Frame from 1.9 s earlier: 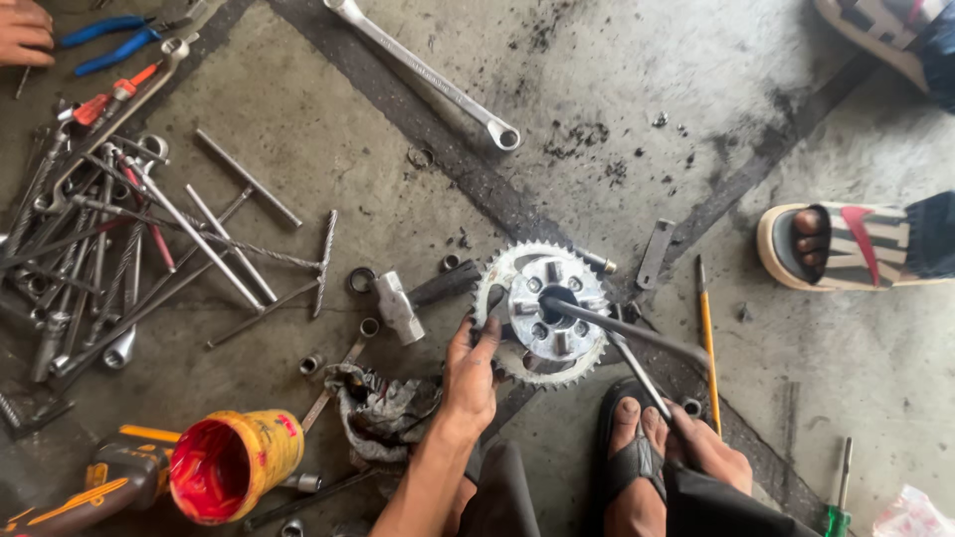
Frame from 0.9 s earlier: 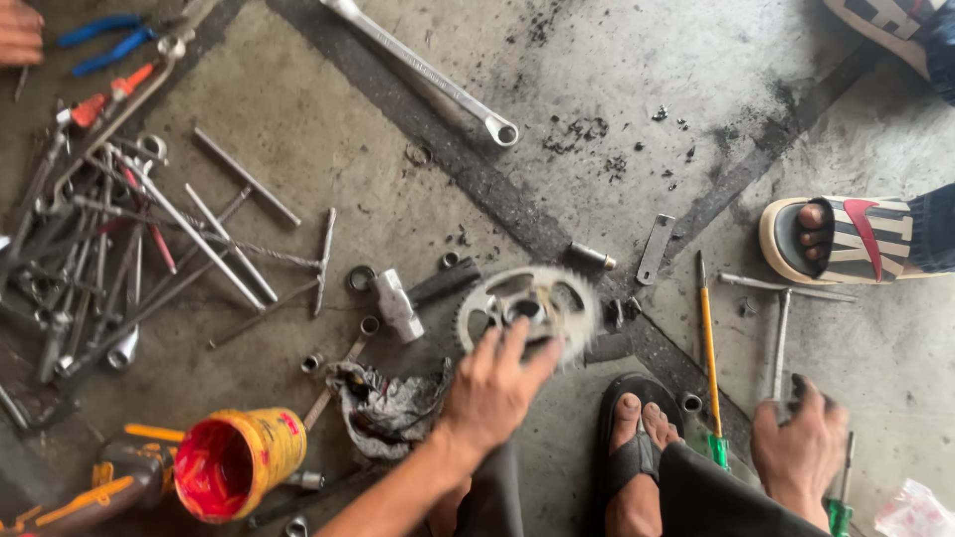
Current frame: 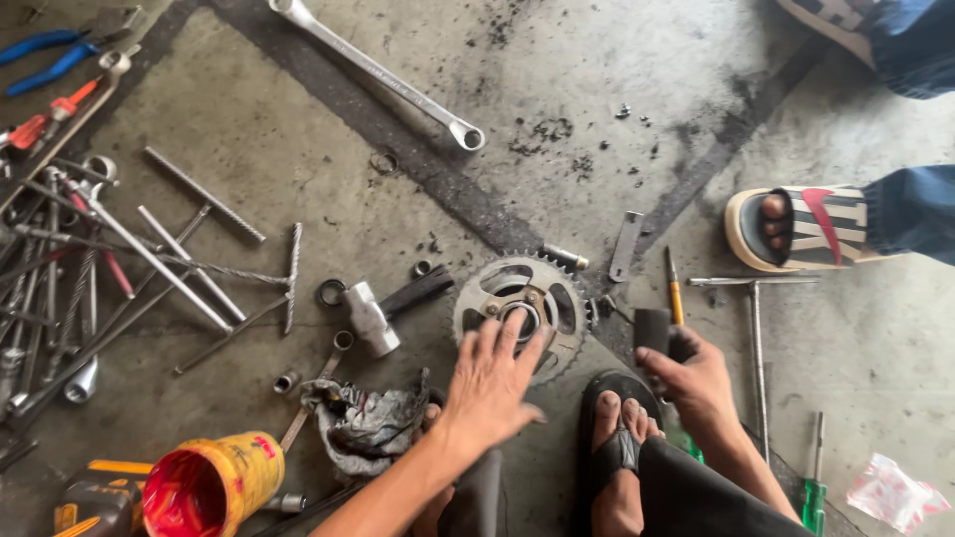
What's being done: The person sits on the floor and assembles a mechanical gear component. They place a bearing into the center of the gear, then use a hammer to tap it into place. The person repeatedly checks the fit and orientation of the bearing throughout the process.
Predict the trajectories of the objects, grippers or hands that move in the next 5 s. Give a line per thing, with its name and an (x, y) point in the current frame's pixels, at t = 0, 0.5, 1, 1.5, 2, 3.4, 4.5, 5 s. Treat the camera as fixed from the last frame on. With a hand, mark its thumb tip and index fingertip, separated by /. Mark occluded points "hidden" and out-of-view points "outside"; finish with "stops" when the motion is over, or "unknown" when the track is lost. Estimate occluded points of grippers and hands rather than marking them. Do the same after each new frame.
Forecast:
dark sandpaper sheet: (651, 331) (582, 351) (582, 345) (589, 365) (588, 397) (592, 423) (587, 377) (583, 376)
left hand: (540, 416)/(543, 327) (585, 347)/(585, 328) (581, 346)/(576, 305) (598, 378)/(586, 353) (579, 396)/(576, 385) (603, 385)/(609, 397) (584, 374)/(580, 361) (580, 358)/(586, 361)
right hand: (639, 355)/(644, 344) (608, 376)/(604, 365) (604, 381)/(606, 342) (607, 377)/(610, 357) (590, 409)/(594, 394) (611, 422)/(615, 415) (585, 383)/(597, 377) (587, 392)/(597, 386)

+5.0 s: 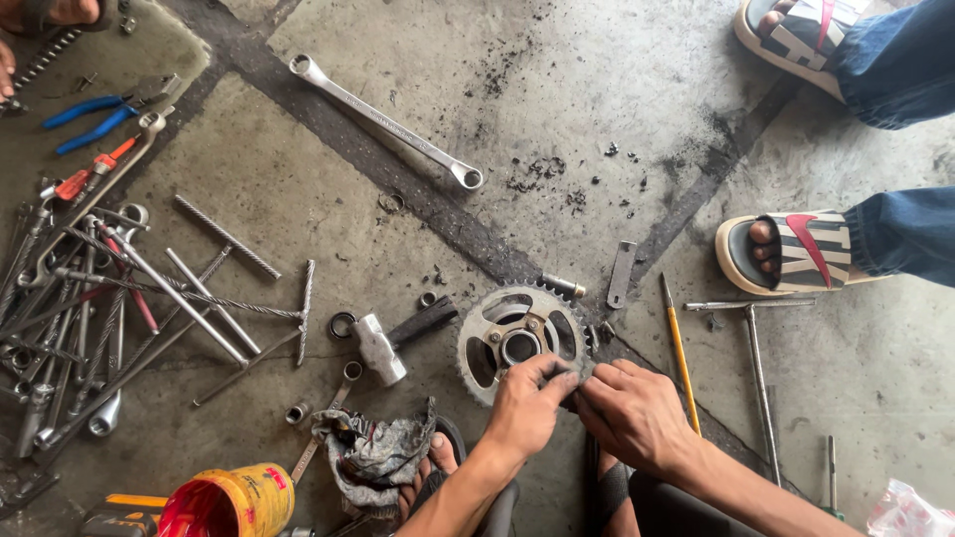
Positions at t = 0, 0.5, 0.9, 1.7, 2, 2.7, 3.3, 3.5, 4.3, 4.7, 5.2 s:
round steel ball bearing: (487, 455) (487, 455) (487, 455) hidden hidden hidden (491, 451) (507, 451) (597, 352) stops
dark sandpaper sheet: (576, 391) (571, 354) (614, 378) hidden hidden hidden (615, 346) stops
small dark sandpaper strip: hidden hidden (506, 312) (590, 360) (589, 363) (537, 373) (469, 363) (464, 364) hidden hidden hidden
left hand: (574, 376)/(580, 379) (565, 335)/(570, 342) (511, 309)/(514, 312) (587, 360)/(584, 353) (587, 365)/(584, 359) (551, 380)/(556, 374) (479, 372)/(479, 354) (478, 370)/(474, 353) (519, 338)/(525, 335) (516, 356)/(523, 356) (515, 361)/(517, 369)
right hand: (582, 408)/(592, 402) (575, 364)/(590, 363) (597, 384)/(605, 389) (603, 370)/(609, 353) (599, 378)/(604, 358) (583, 401)/(588, 377) (515, 473)/(494, 431) (520, 480)/(506, 429) (604, 378)/(605, 338) (603, 375)/(605, 335) (596, 376)/(595, 339)

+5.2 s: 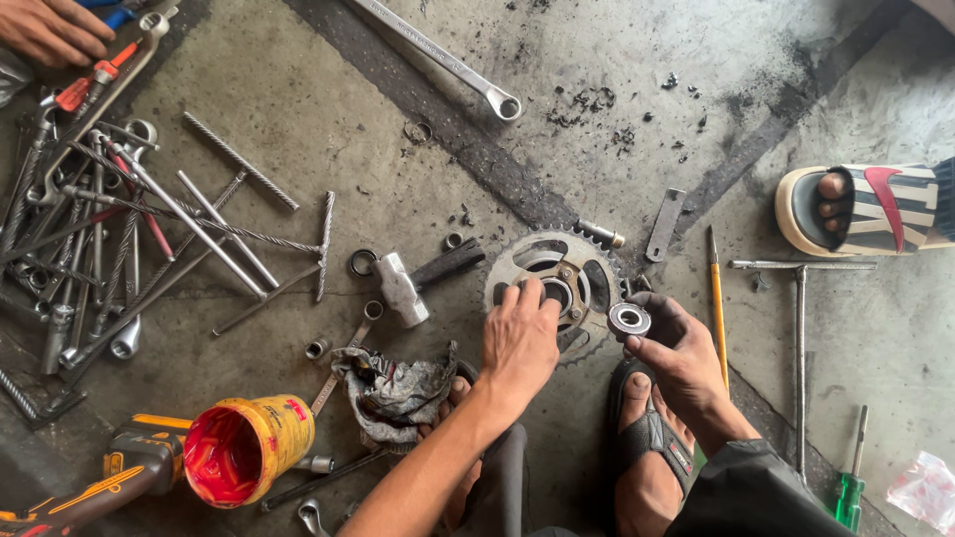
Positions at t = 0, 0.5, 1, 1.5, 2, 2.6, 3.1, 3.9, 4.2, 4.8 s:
round steel ball bearing: (630, 318) (629, 313) (625, 309) (578, 356) (559, 401) (559, 292) (564, 295) (519, 271) (521, 274) (538, 284)
left hand: (542, 316)/(542, 323) (537, 323)/(540, 321) (539, 322)/(540, 320) (570, 388)/(579, 337) (554, 429)/(551, 379) (557, 310)/(546, 279) (543, 298)/(548, 291) (534, 287)/(510, 255) (536, 290)/(510, 257) (541, 307)/(531, 262)
right hand: (627, 341)/(630, 300) (627, 336)/(631, 297) (621, 332)/(629, 291) (593, 385)/(576, 341) (578, 418)/(560, 368) (590, 382)/(580, 349) (596, 378)/(587, 346) (568, 342)/(566, 299) (563, 323)/(566, 312) (567, 324)/(560, 305)

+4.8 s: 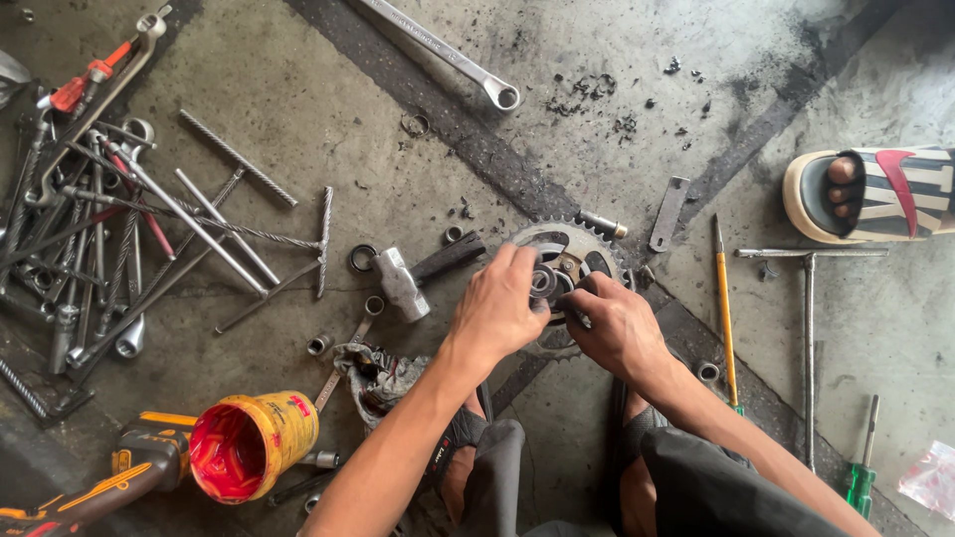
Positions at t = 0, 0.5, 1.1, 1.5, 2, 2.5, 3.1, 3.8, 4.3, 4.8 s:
round steel ball bearing: (540, 280) (551, 285) (555, 288) (557, 291) (560, 290) (565, 291) (550, 294) stops
small dark sandpaper strip: hidden hidden hidden hidden hidden hidden (597, 312) (589, 331) (598, 337) (604, 384)
left hand: (544, 304)/(533, 258) (547, 315)/(540, 270) (545, 305)/(549, 278) (540, 298)/(547, 283) (538, 295)/(546, 285) (545, 293)/(555, 279) (593, 330)/(584, 301) (587, 336)/(583, 322) (596, 343)/(590, 342) (603, 375)/(597, 393)
right hand: (570, 320)/(563, 300) (566, 316)/(563, 299) (569, 319)/(565, 311) (568, 320)/(566, 312) (568, 319)/(567, 306) (571, 320)/(570, 309) (619, 317)/(620, 311) (599, 348)/(604, 338) (602, 359)/(612, 352) (617, 413)/(622, 397)

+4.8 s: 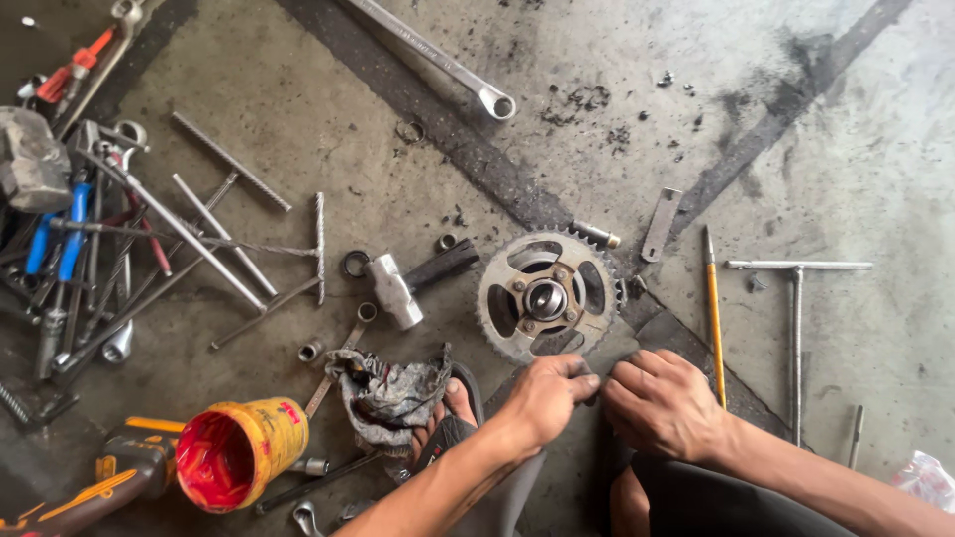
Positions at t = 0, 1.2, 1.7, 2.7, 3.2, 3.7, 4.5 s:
small dark sandpaper strip: (600, 386) (598, 343) (598, 352) (614, 335) (619, 349) (617, 348) (606, 381)
left hand: (598, 377)/(593, 396) (590, 356)/(587, 340) (595, 356)/(581, 362) (602, 338)/(591, 349) (611, 361)/(611, 342) (609, 361)/(601, 347) (598, 392)/(582, 392)
right hand: (613, 415)/(618, 399) (614, 359)/(611, 363) (611, 382)/(606, 365) (623, 356)/(635, 345) (640, 364)/(636, 368) (636, 365)/(646, 364) (618, 373)/(604, 394)

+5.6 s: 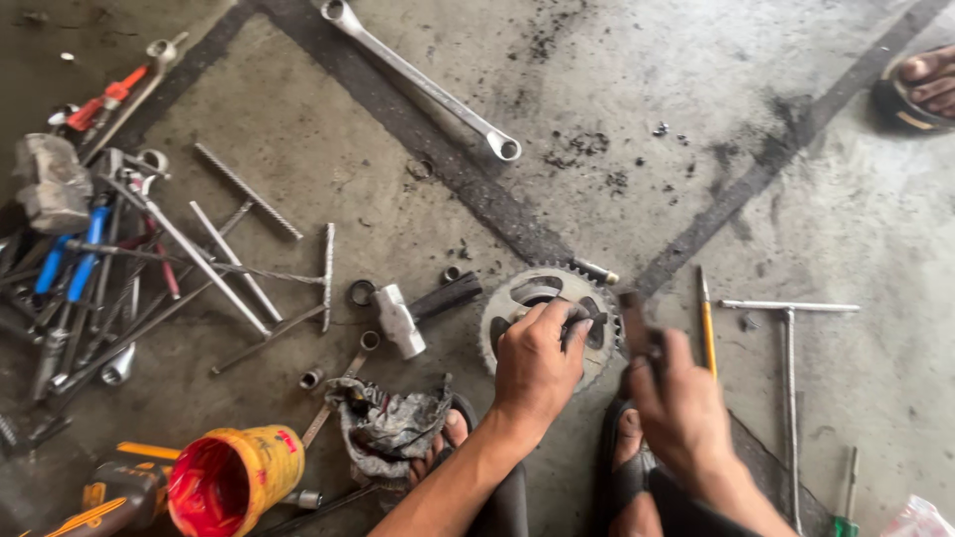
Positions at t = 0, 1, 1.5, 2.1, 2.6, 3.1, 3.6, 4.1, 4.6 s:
small dark sandpaper strip: (576, 318) (579, 306) (589, 301) (571, 287) (573, 284) (536, 258) (577, 256) (574, 254) (584, 262)
flat grey metal blade: (636, 328) (599, 304) (606, 275) (597, 285) (596, 292) (573, 303) (619, 279) (591, 256) (672, 311)
left hand: (588, 323)/(579, 310) (578, 308)/(577, 296) (587, 304)/(588, 294) (577, 296)/(577, 287) (577, 288)/(577, 287) (545, 251)/(547, 248) (586, 260)/(584, 251) (572, 262)/(577, 250) (584, 261)/(582, 255)
right hand: (641, 361)/(654, 340) (605, 342)/(620, 306) (604, 309)/(621, 277) (598, 324)/(619, 276) (592, 332)/(615, 266) (575, 342)/(574, 286) (622, 311)/(643, 246) (606, 293)/(610, 231) (671, 329)/(699, 302)

